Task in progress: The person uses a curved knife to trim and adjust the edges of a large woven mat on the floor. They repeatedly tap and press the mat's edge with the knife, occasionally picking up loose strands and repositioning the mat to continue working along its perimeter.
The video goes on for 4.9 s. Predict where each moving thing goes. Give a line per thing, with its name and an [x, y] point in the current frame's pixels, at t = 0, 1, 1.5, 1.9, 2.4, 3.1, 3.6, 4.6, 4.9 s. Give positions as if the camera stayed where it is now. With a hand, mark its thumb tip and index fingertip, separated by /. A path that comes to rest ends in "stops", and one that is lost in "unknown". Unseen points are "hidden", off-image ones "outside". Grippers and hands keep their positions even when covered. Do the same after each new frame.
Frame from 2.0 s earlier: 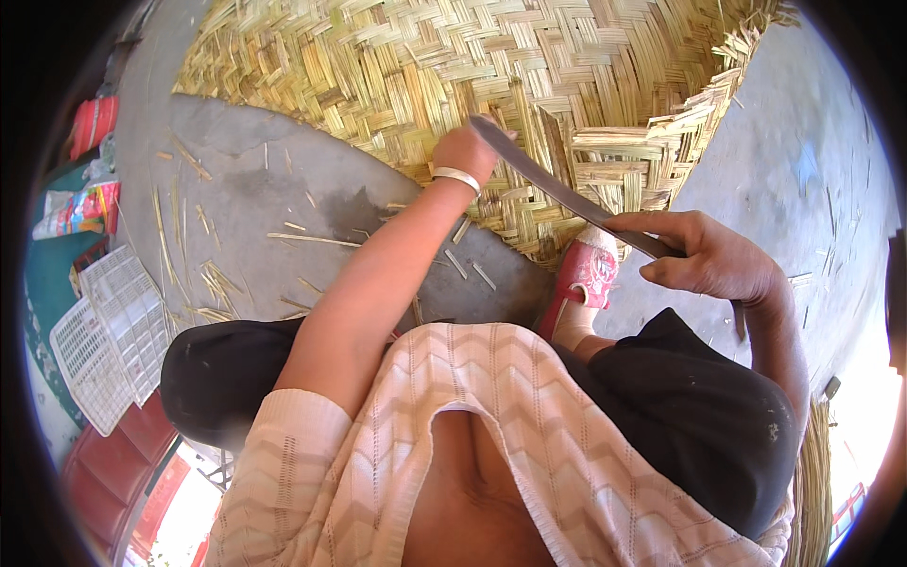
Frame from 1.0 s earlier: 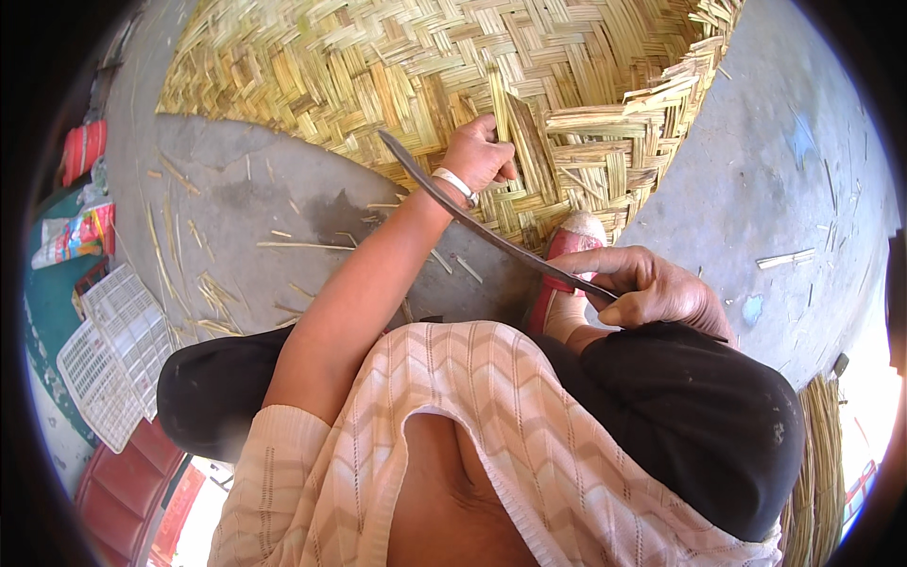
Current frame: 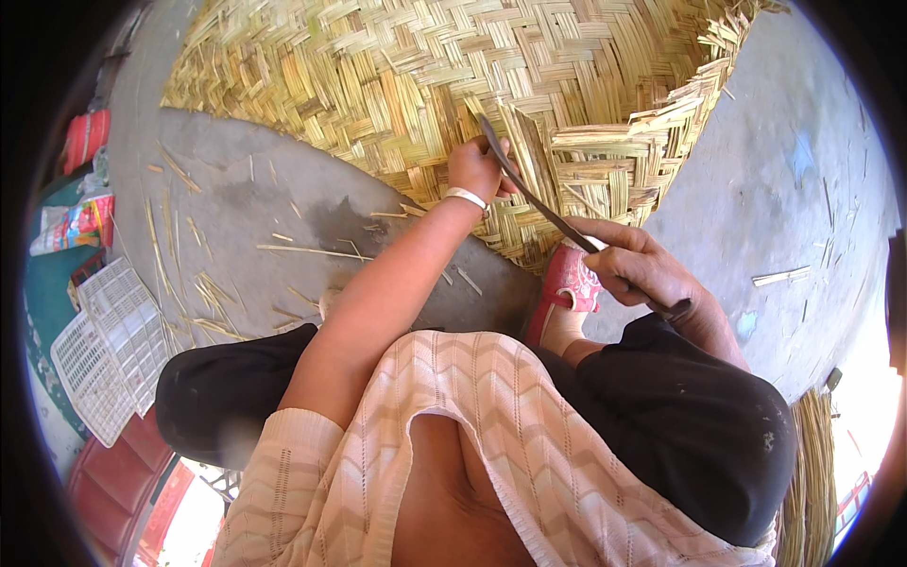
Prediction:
long curved metal knife: [558, 224] [542, 195] [574, 197] [581, 181] [583, 179] [575, 187] [586, 204] [558, 162] [627, 183]
large woven reed mat: [461, 64] [464, 51] [457, 61] [454, 73] [452, 80] [451, 81] [445, 75] [431, 96] [445, 91]
left hand: [506, 139]/[505, 156] [501, 130]/[501, 147] [507, 155]/[482, 156] [520, 147]/[509, 146] [529, 170]/[520, 175] [542, 169]/[525, 173] [533, 164]/[529, 156] [547, 172]/[545, 169] [537, 170]/[551, 171]
right hand: [596, 265]/[563, 232] [552, 237]/[548, 190] [614, 257]/[596, 215] [622, 258]/[596, 200] [618, 258]/[597, 200] [605, 256]/[586, 201] [632, 274]/[595, 212] [600, 253]/[577, 185] [646, 321]/[644, 241]

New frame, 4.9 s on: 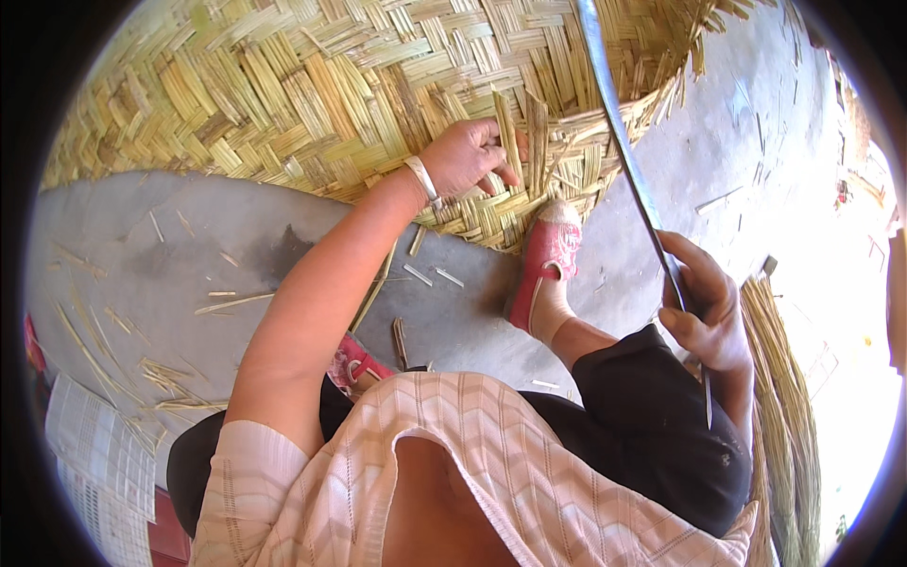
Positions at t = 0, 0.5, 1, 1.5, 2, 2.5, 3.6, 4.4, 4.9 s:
long curved metal knife: [636, 184] [668, 196] [655, 238] [595, 239] [576, 198] [541, 178] [583, 205] [578, 196] [553, 178]
large woven reed mat: [383, 68] [376, 82] [380, 65] [412, 44] [420, 11] [427, 5] [416, 22] [405, 12] [413, 18]
left hand: [508, 151]/[520, 148] [521, 140]/[523, 145] [505, 120]/[497, 128] [489, 120]/[478, 140] [471, 118]/[468, 142] [468, 107]/[466, 123] [485, 136]/[440, 151] [457, 112]/[445, 133] [467, 129]/[441, 149]
right hand: [668, 318]/[654, 240] [672, 294]/[675, 215] [650, 330]/[655, 261] [634, 327]/[612, 280] [614, 247]/[583, 211] [568, 229]/[548, 185] [620, 256]/[601, 225] [616, 243]/[590, 206] [588, 227]/[564, 186]

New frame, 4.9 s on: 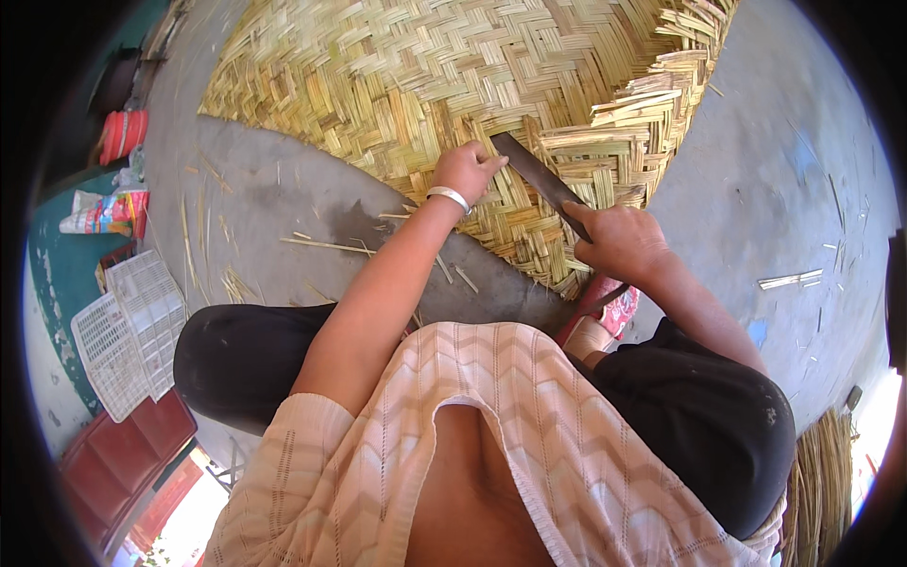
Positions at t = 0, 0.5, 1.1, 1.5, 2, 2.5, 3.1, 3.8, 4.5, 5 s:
long curved metal knife: [558, 196] [597, 169] [587, 159] [573, 146] [592, 214] [573, 209] [565, 195] [615, 219] [555, 207] [425, 121]
large woven reed mat: [461, 71] [460, 77] [472, 78] [477, 76] [473, 72] [472, 69] [481, 66] [472, 81] [456, 71] [412, 30]
left hand: [504, 159]/[483, 174] [518, 147]/[504, 128] [552, 182]/[551, 179] [536, 180]/[517, 194] [531, 170]/[519, 182] [525, 159]/[521, 170] [530, 162]/[525, 170] [537, 179]/[495, 185] [489, 237]/[474, 232] [374, 155]/[361, 155]
right hand: [591, 247]/[574, 209] [638, 256]/[616, 192] [608, 225]/[601, 174] [595, 202]/[585, 161] [626, 266]/[608, 232] [596, 257]/[584, 217] [585, 237]/[572, 197] [666, 275]/[641, 236] [616, 203]/[583, 199] [480, 112]/[451, 112]

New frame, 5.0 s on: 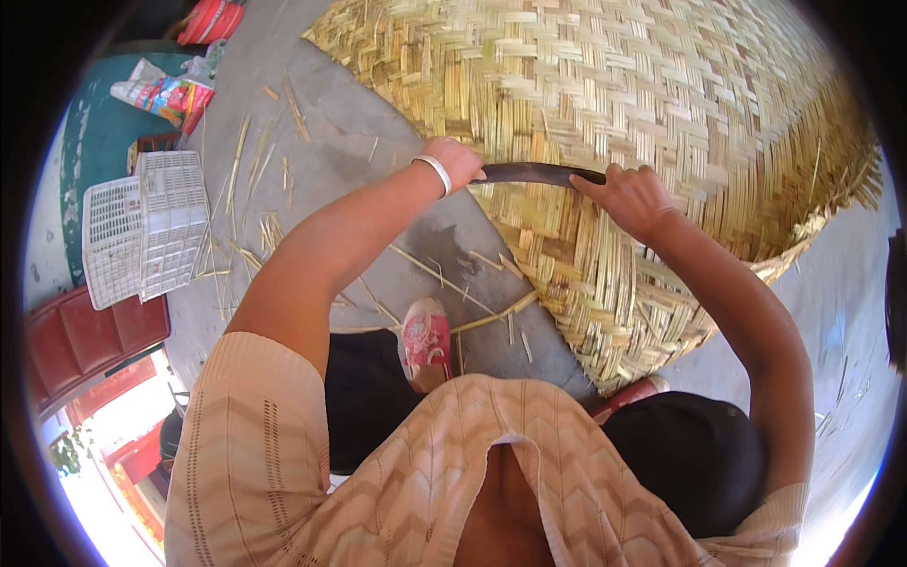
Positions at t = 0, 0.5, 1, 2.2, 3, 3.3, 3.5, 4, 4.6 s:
long curved metal knife: [550, 174] [524, 125] [703, 176] [805, 146] [801, 142] [800, 142] [799, 143] [802, 153] [803, 151]
large woven reed mat: [616, 120] [616, 120] [616, 120] [734, 86] [715, 82] [713, 65] [707, 63] [672, 28] [668, 28]
left hand: [483, 180]/[467, 171] [455, 117]/[438, 112] [530, 88]/[519, 76] [727, 258]/[742, 217] [727, 262]/[738, 223] [730, 266]/[741, 227] [736, 258]/[751, 230] [642, 119]/[638, 79] [648, 120]/[642, 81]
right hand: [608, 197]/[580, 180] [575, 141]/[551, 127] [673, 115]/[672, 72] [795, 176]/[801, 160] [789, 182]/[797, 158] [788, 181]/[798, 160] [787, 187]/[798, 165] [791, 198]/[804, 173] [791, 200]/[806, 174]

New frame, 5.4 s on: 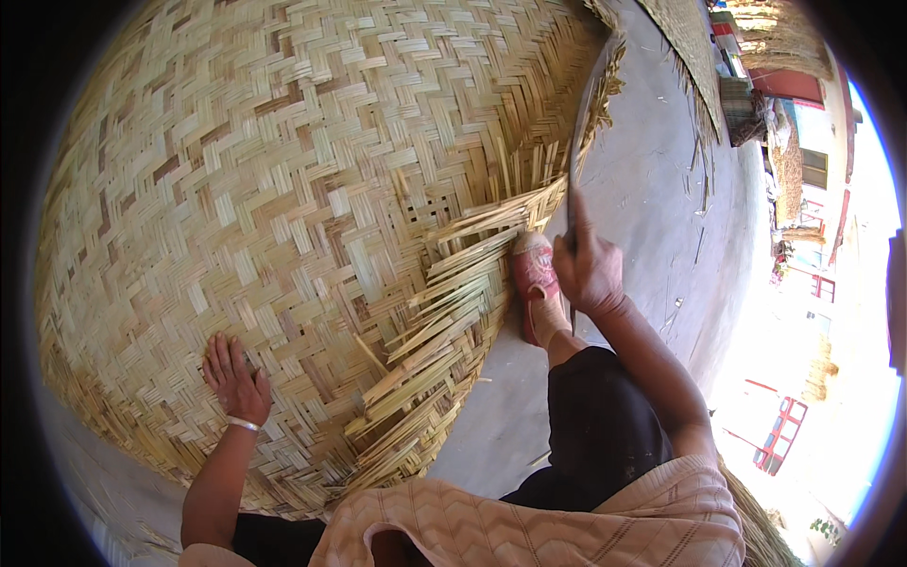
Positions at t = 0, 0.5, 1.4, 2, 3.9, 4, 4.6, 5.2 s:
long curved metal knife: [574, 170] [547, 100] hidden hidden [388, 467] [387, 466] [389, 475] [374, 455]
large woven reed mat: [276, 213] [286, 188] [233, 266] [233, 266] [302, 372] [304, 376] [318, 415] [329, 430]
left hand: [257, 370]/[232, 337] [256, 371]/[236, 343] [291, 347]/[250, 329] [282, 342]/[245, 326] [335, 453]/[335, 453] [336, 456]/[335, 454] [334, 475]/[344, 468] [354, 471]/[362, 470]
right hand: [558, 244]/[576, 187] [546, 156]/[556, 121] [516, 146]/[520, 113] [475, 144]/[467, 121] [428, 449]/[401, 435] [423, 451]/[397, 437] [417, 465]/[392, 452] [407, 445]/[378, 440]

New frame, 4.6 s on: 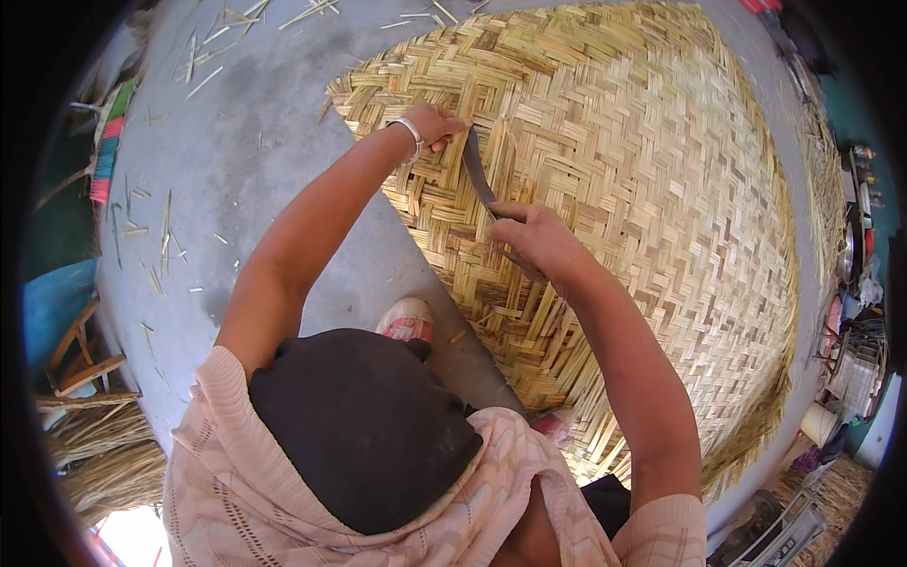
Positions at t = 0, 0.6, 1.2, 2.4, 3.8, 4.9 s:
long curved metal knife: [482, 187] [474, 181] [481, 176] [495, 249] [486, 208] [536, 278]
large woven reed mat: [631, 220] [629, 221] [636, 226] [631, 231] [642, 250] [639, 246]
left hand: [474, 121]/[460, 133] [460, 142]/[453, 149] [471, 151]/[450, 154] [487, 162]/[472, 167] [474, 150]/[469, 158] [475, 162]/[460, 133]
right hand: [491, 230]/[490, 209] [463, 223]/[476, 196] [473, 223]/[479, 195] [525, 324]/[519, 279] [476, 255]/[489, 223] [556, 355]/[555, 309]

